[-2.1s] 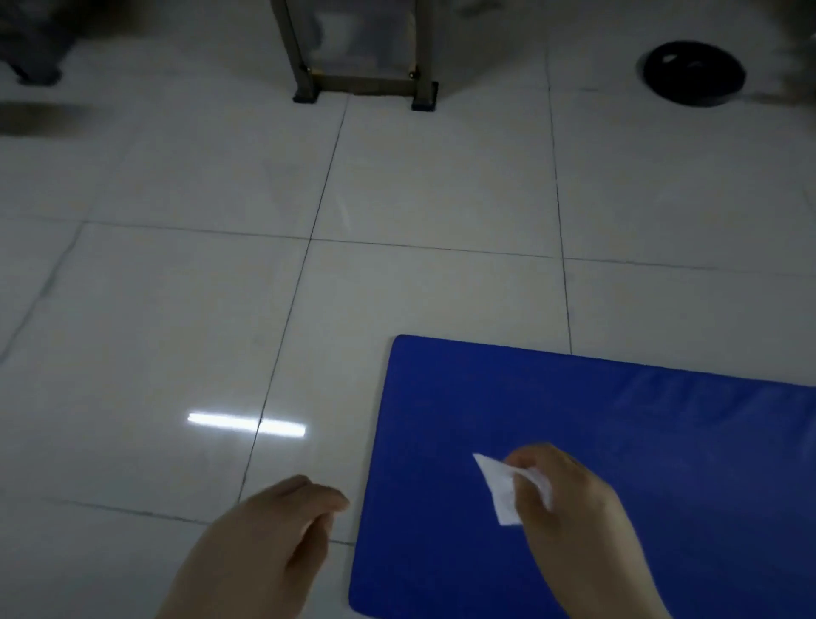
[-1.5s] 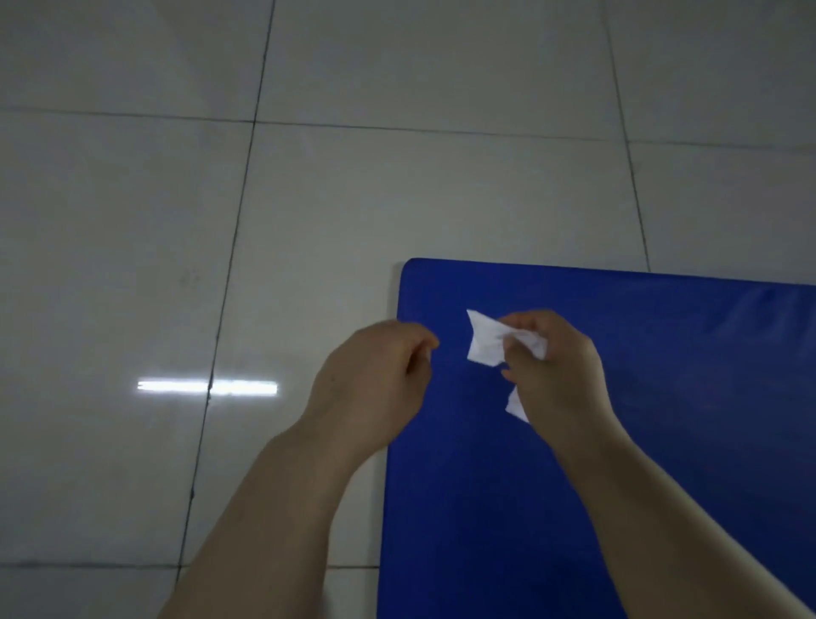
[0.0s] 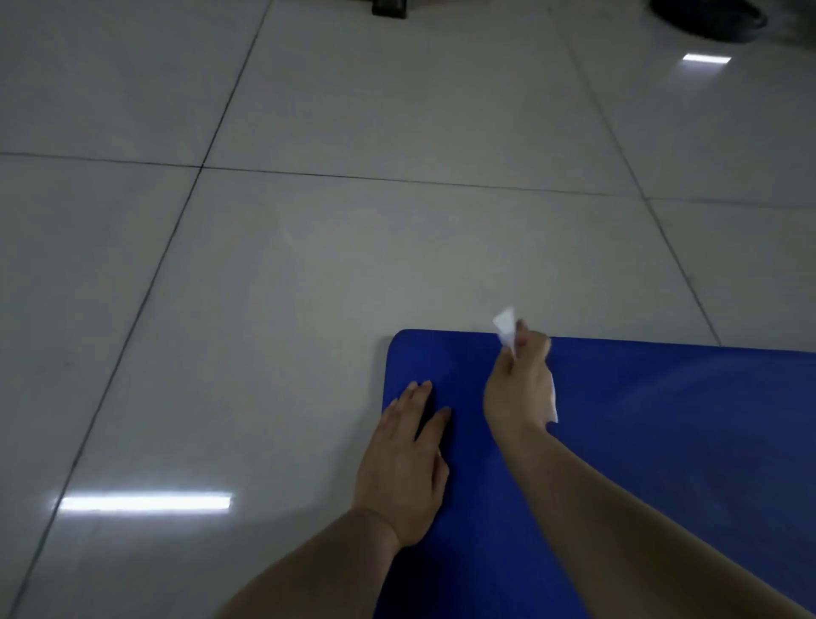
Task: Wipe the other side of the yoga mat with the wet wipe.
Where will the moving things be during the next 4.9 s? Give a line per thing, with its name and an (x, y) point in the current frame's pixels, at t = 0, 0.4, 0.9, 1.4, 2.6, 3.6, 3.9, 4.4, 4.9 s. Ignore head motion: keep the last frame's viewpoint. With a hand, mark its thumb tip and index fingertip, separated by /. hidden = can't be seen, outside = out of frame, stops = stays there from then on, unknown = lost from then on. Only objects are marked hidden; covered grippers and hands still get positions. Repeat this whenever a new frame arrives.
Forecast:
white wet wipe: (515, 347) (417, 351) (486, 353) (566, 360) (548, 357) (550, 405) (455, 424) (420, 448) (613, 463)
left hand: (436, 446)/(444, 409) (437, 447)/(448, 409) (431, 448)/(441, 408) (428, 452)/(441, 410) (419, 467)/(431, 421) (409, 517)/(413, 463) (416, 532)/(414, 484) (427, 598)/(424, 538) (427, 596)/(431, 537)
right hand: (512, 348)/(515, 332) (390, 366)/(362, 356) (443, 347)/(424, 325) (553, 355)/(550, 326) (535, 420)/(524, 391) (523, 421)/(515, 373) (462, 464)/(414, 421) (400, 482)/(372, 435) (578, 470)/(579, 419)

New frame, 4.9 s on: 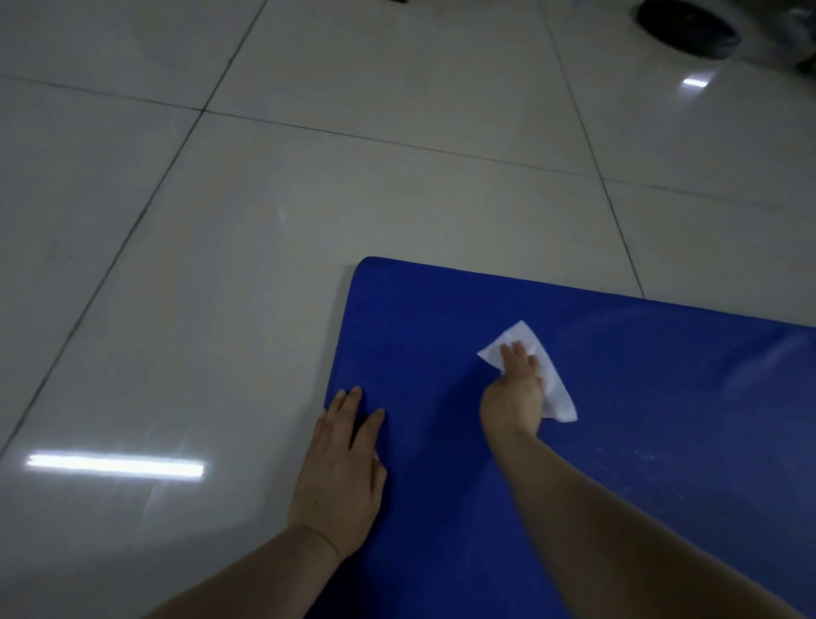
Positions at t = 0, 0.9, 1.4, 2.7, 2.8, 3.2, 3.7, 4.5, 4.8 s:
white wet wipe: (530, 370) (475, 366) (509, 405) (525, 473) (501, 474) (425, 471) (402, 509) (340, 552) (490, 489)
left hand: (365, 462)/(373, 417) (359, 446)/(374, 412) (377, 373)/(399, 350) (346, 401)/(371, 366) (349, 399)/(372, 366) (352, 400)/(372, 366) (352, 400)/(371, 369) (365, 415)/(384, 386) (363, 424)/(385, 393)
right hand: (502, 374)/(508, 336) (454, 379)/(443, 338) (484, 423)/(482, 380) (499, 507)/(496, 440) (478, 503)/(480, 434) (406, 516)/(395, 454) (361, 550)/(358, 478) (302, 600)/(278, 541) (470, 518)/(455, 464)

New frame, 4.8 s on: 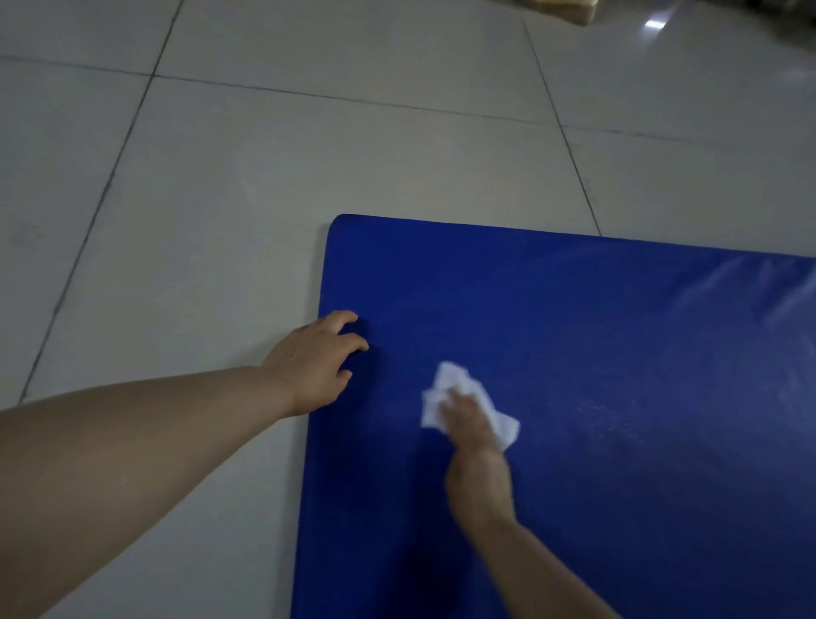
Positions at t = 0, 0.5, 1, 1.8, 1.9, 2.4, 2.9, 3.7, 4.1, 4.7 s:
white wet wipe: (468, 407) (345, 477) (480, 418) (453, 404) (452, 403) (452, 404) (456, 403) (444, 351) (404, 435) (350, 428)
left hand: (351, 365)/(368, 338) (365, 367)/(383, 342) (372, 385)/(388, 356) (363, 388)/(386, 348) (357, 402)/(377, 354) (365, 430)/(358, 381) (376, 428)/(367, 389) (324, 444)/(335, 400) (310, 445)/(325, 405) (297, 457)/(311, 420)
right hand: (452, 434)/(436, 390) (319, 542)/(287, 500) (434, 452)/(432, 401) (454, 456)/(428, 396) (454, 456)/(426, 397) (450, 451)/(424, 394) (452, 431)/(428, 386) (434, 385)/(428, 340) (429, 474)/(396, 429) (319, 483)/(291, 451)

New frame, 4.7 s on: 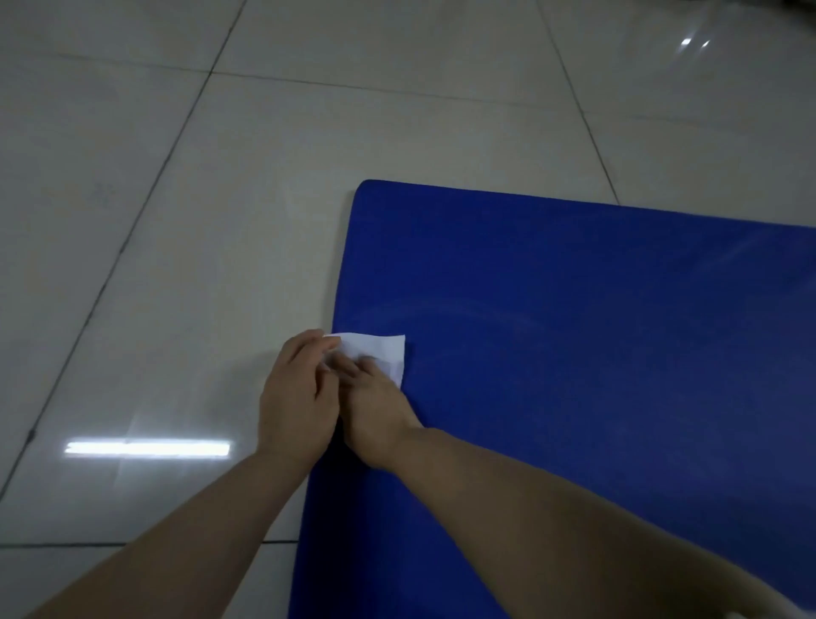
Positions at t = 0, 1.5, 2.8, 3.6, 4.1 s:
white wet wipe: (366, 359) (365, 493) (533, 421) (506, 458) (462, 487)
left hand: (316, 367)/(330, 338) (357, 395)/(376, 374) (366, 413)/(386, 394) (362, 410)/(385, 401) (365, 427)/(387, 414)
right hand: (335, 404)/(311, 374) (316, 563)/(284, 518) (525, 457)/(510, 397) (499, 506)/(476, 438) (459, 534)/(436, 478)

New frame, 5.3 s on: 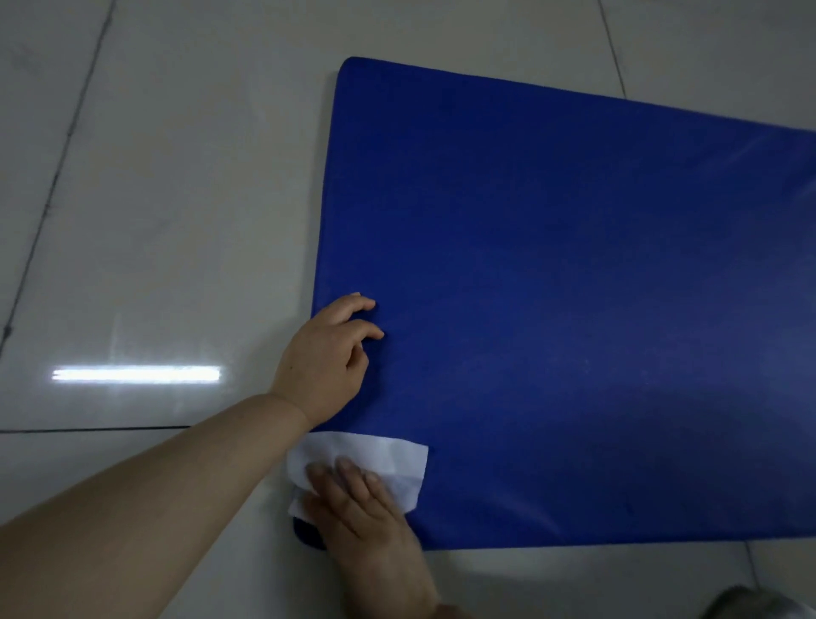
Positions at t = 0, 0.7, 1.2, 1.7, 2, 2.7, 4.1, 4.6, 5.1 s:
white wet wipe: (358, 475) (367, 490) (424, 493) (352, 464) (354, 466) (417, 486) hidden (534, 275) (557, 65)
left hand: (351, 344)/(376, 335) (353, 342)/(377, 332) (362, 330)/(387, 319) (356, 316)/(382, 304) (352, 326)/(376, 317) (392, 340)/(413, 331) (403, 346)/(425, 305) (456, 191)/(460, 150) (449, 133)/(439, 107)
right hand: (328, 522)/(298, 502) (335, 559)/(302, 519) (429, 567)/(388, 542) (373, 505)/(322, 483) (387, 518)/(319, 500) (459, 524)/(401, 525) unknown

